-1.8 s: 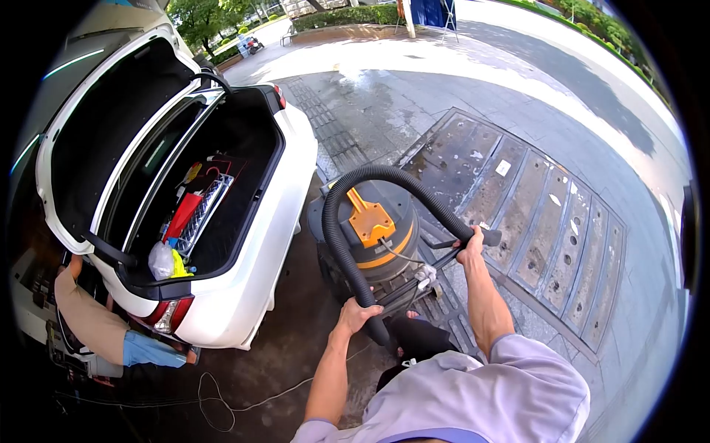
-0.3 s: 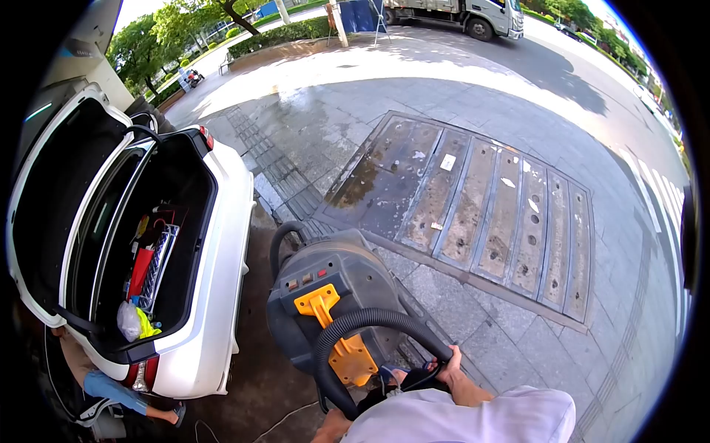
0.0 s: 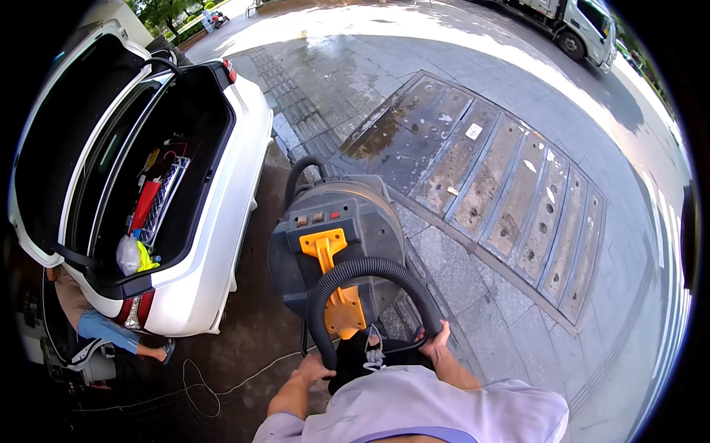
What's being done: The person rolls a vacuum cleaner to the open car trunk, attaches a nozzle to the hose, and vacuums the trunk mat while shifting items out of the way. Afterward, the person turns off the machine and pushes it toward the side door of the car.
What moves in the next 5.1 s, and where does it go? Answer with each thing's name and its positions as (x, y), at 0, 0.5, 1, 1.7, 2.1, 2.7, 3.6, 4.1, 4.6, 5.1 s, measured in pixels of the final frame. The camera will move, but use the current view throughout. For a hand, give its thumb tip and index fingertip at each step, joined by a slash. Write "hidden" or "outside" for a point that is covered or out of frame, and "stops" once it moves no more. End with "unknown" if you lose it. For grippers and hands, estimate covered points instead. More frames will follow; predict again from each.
gray and orange vacuum cleaner: (335, 260) (335, 243) (334, 223) (345, 244) (352, 249) (358, 161) (353, 86) (335, 50) (323, 38) (310, 37)
black ribbed vacuum hose: (368, 267) (356, 250) (351, 228) (357, 260) (367, 282) (377, 171) (369, 86) (331, 38) (309, 19) (289, 42)
left hand: (334, 371)/(327, 358) (303, 350)/(296, 336) (301, 336)/(297, 325) (310, 357)/(308, 342) (307, 355)/(308, 338) (323, 258)/(320, 248) (359, 146)/(354, 143) (346, 79)/(339, 78) (327, 60)/(320, 59) (313, 44)/(308, 45)
right hand: (441, 316)/(426, 323) (418, 319)/(400, 323) (419, 299)/(404, 306) (429, 318)/(411, 325) (428, 324)/(408, 327) (430, 223)/(416, 230) (427, 101)/(421, 107) (398, 57)/(394, 60) (366, 36)/(365, 40) (348, 26)/(346, 28)

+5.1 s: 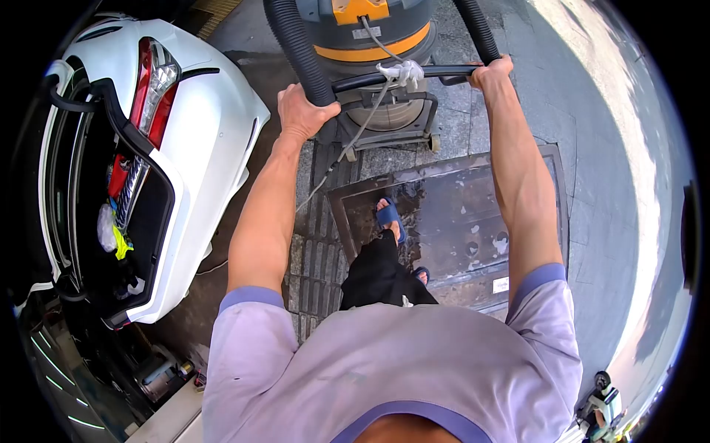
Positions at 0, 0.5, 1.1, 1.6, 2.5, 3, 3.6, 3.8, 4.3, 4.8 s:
gray and orange vacuum cleaner: (368, 39) outside (402, 9) (395, 4) (448, 75) (437, 67) (385, 19) (356, 1) outside outside
black ribbed vacuum hose: (295, 42) outside outside outside (483, 87) (475, 82) (417, 31) (380, 7) outside outside
left hand: (342, 98)/(328, 92) (422, 81)/(407, 69) (457, 97)/(434, 80) (458, 88)/(433, 87) (498, 212)/(482, 202) (483, 202)/(473, 193) (453, 124)/(436, 120) (424, 82)/(405, 84) (358, 22)/(341, 25) outside
right hand: (507, 51)/(497, 55) (516, 14)/(513, 24) (510, 13)/(508, 22) (505, 13)/(502, 21) (556, 115)/(545, 125) (545, 105)/(538, 117) (499, 45)/(493, 54) (469, 14)/(464, 22) outside outside

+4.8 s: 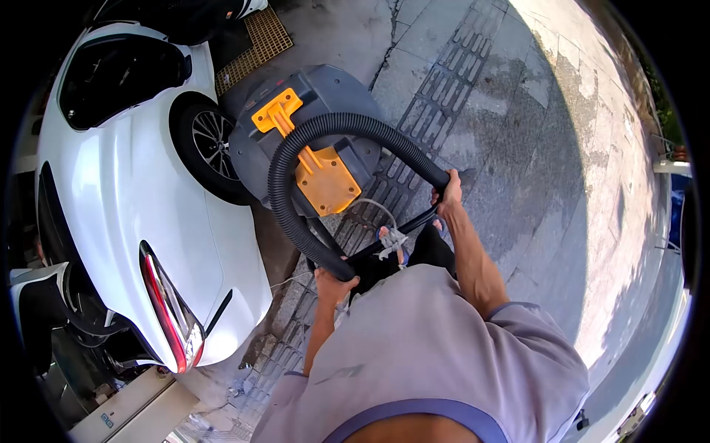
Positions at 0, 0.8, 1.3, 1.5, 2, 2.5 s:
gray and orange vacuum cleaner: (307, 144) (280, 86) stops
black ribbed vacuum hose: (324, 124) (243, 76) (317, 21) outside outside outside
left hand: (354, 274)/(342, 256) (314, 188)/(294, 182) (150, 136)/(133, 131) (108, 41)/(89, 48) (219, 3)/(199, 19) (246, 36)/(238, 40)
right hand: (446, 161)/(437, 174) (395, 84)/(388, 99) outside outside outside outside

